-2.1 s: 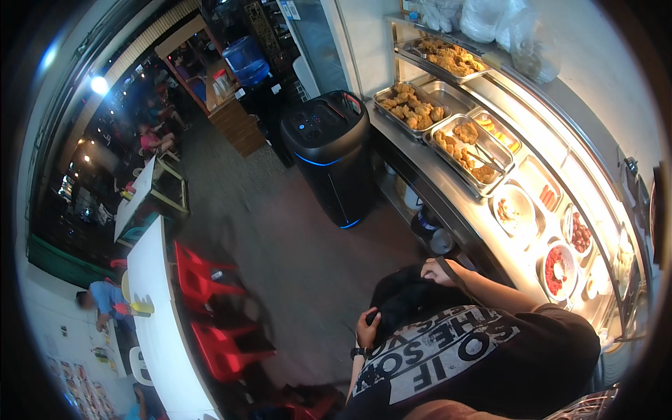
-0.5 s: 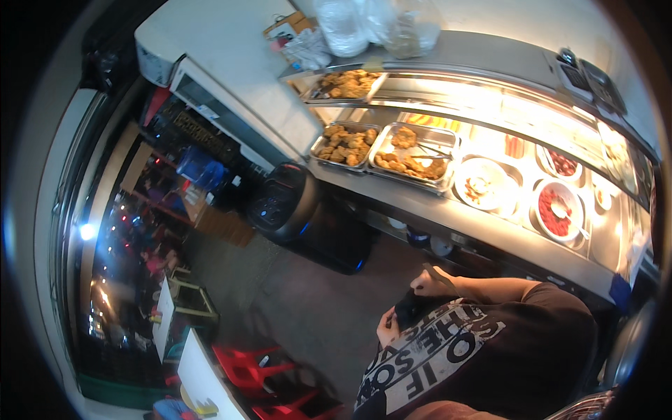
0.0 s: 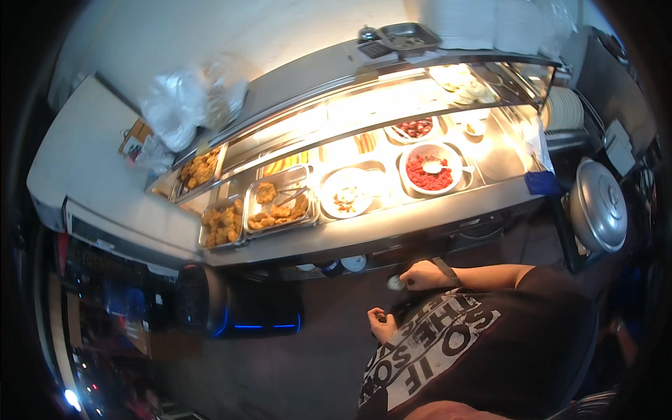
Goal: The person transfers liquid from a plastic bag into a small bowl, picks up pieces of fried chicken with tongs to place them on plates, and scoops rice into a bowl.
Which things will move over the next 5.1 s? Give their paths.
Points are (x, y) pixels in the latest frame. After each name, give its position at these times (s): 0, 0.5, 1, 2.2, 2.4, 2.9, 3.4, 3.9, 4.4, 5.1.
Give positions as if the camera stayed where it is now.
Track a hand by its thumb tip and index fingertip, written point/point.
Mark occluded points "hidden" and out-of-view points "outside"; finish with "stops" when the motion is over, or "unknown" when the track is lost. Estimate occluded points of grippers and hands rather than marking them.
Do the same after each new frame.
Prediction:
blue cloth: (542, 184) (542, 184) (535, 187) (490, 262) (485, 300) (478, 343) (469, 310) (482, 308) (441, 306) (476, 308)
left hand: (388, 317)/(382, 313) (410, 291)/(390, 277) (452, 212)/(449, 203) (462, 277)/(435, 283) (456, 323)/(439, 316) (424, 387)/(404, 384) (471, 354)/(442, 317) (455, 355)/(446, 320) (462, 293)/(428, 309) (452, 334)/(464, 284)
right hand: (411, 285)/(411, 283) (479, 207)/(480, 204) (516, 198)/(523, 179) (472, 248)/(465, 242) (472, 284)/(455, 282) (466, 314)/(440, 324) (443, 279)/(440, 312) (440, 271)/(459, 293) (416, 287)/(419, 297) (442, 275)/(451, 294)

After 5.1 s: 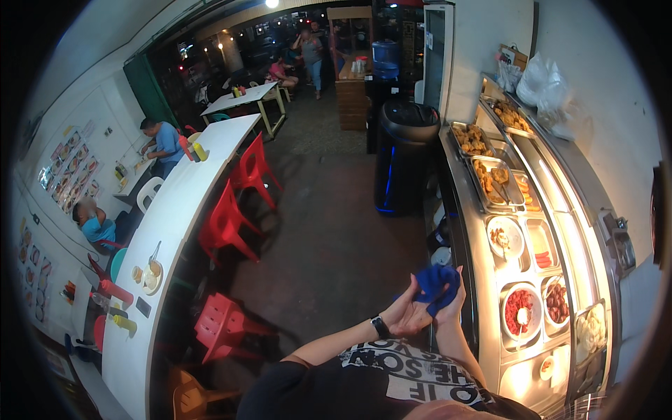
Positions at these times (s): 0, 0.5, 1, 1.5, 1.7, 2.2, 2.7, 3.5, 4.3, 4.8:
blue cloth: (437, 285) (427, 298) (419, 286) (433, 308) (423, 319) (427, 300) (433, 273) (442, 285) (433, 284) (433, 286)
left hand: (410, 274)/(450, 289) (439, 335)/(432, 304) (427, 291)/(391, 252) (438, 297)/(429, 262) (427, 304)/(437, 274) (437, 302)/(457, 272) (385, 246)/(415, 240) (446, 304)/(438, 265) (418, 270)/(440, 291) (443, 317)/(442, 279)
right hand: (461, 268)/(445, 274) (449, 279)/(441, 288) (450, 275)/(435, 270) (442, 287)/(431, 288) (440, 286)/(429, 286) (452, 276)/(439, 270) (456, 261)/(440, 253) (457, 274)/(442, 273) (439, 270)/(430, 274) (459, 271)/(447, 274)

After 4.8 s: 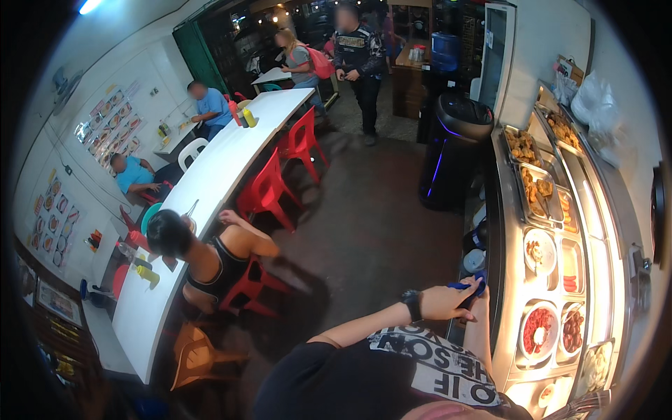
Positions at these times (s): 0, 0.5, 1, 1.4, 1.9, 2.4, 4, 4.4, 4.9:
blue cloth: (467, 286) (467, 286) (456, 289) (481, 277) (458, 314) (463, 293) (431, 287) (439, 302) (456, 328)
left hand: (471, 317)/(478, 279) (444, 249)/(458, 241) (487, 325)/(502, 289) (471, 276)/(455, 234) (459, 303)/(463, 262) (454, 292)/(449, 271) unknown
right hand: (493, 276)/(481, 277) (492, 279)/(481, 273) (483, 289)/(469, 290) (505, 269)/(490, 262) (469, 291)/(462, 285) (467, 303)/(468, 282) (429, 271)/(426, 270) (438, 288)/(434, 295) (455, 325)/(456, 312)

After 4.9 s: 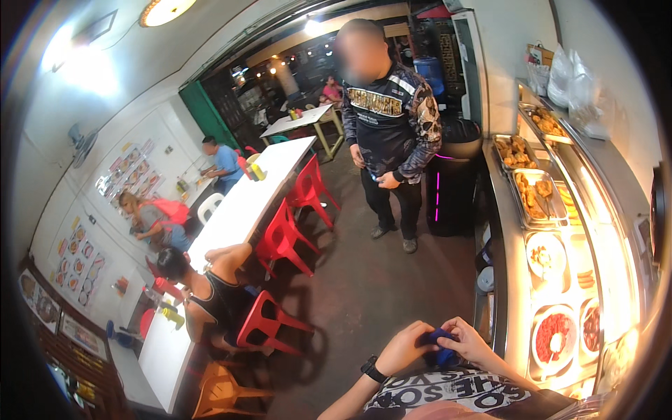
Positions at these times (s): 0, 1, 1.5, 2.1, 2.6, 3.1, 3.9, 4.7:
blue cloth: (441, 344) (408, 343) (398, 341) (374, 339) (380, 350) (373, 353) (380, 354) (403, 345)
left hand: (438, 347)/(434, 332) (395, 341)/(411, 346) (402, 328)/(403, 338) (391, 327)/(392, 330) (402, 357)/(395, 356) (402, 357)/(397, 354) (374, 351)/(382, 334) (398, 333)/(403, 323)
right hand: (439, 342)/(442, 330) (375, 363)/(389, 336) (399, 363)/(407, 384) (432, 349)/(424, 329) (393, 378)/(398, 341) (383, 361)/(381, 343) (363, 376)/(360, 348) (410, 341)/(394, 350)

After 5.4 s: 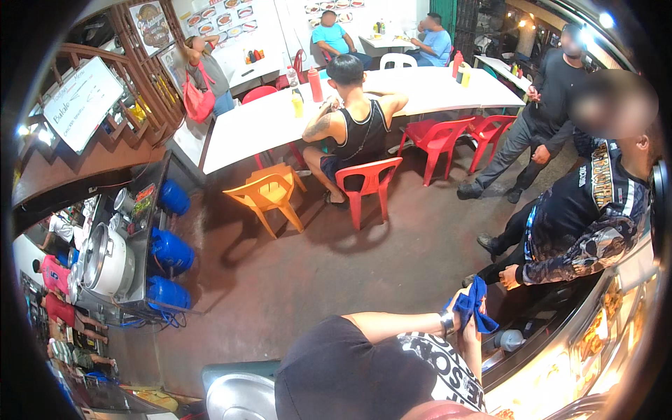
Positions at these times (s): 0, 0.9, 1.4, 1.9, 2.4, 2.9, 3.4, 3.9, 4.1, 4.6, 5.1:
blue cloth: (475, 306) (511, 409) outside outside outside outside (584, 407) (593, 391) (581, 394) (493, 367) (501, 364)
left hand: (477, 281)/(480, 299) (522, 401)/(528, 397) outside outside outside unknown
right hand: (483, 307)/(472, 297) (500, 407)/(506, 411) outside outside outside unknown

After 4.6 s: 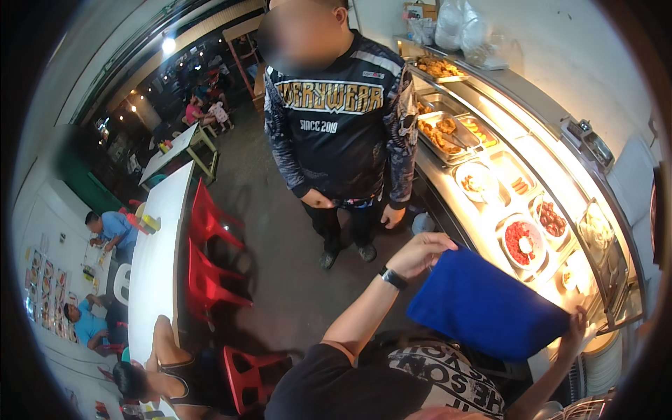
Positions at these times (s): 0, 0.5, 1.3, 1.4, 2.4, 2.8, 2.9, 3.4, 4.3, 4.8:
blue cloth: (486, 306) (486, 301) (474, 317) (483, 309) (485, 298) (486, 308) (491, 306) (513, 328) (528, 359) (534, 352)
left hand: (447, 247)/(456, 245) (485, 314)/(494, 292) (486, 294)/(490, 294) (483, 285)/(488, 285) (479, 280)/(482, 270) (465, 292)/(469, 284) (465, 294)/(470, 286) (495, 308)/(507, 304) (512, 352)/(515, 353) (525, 324)/(532, 322)
right hand: (574, 316)/(578, 307) (493, 300)/(498, 292) (483, 327)/(491, 313) (491, 326)/(501, 312) (510, 314)/(511, 310) (509, 319)/(515, 309) (514, 320)/(519, 309) (534, 346)/(536, 339) (522, 389)/(524, 388) (532, 347)/(542, 335)

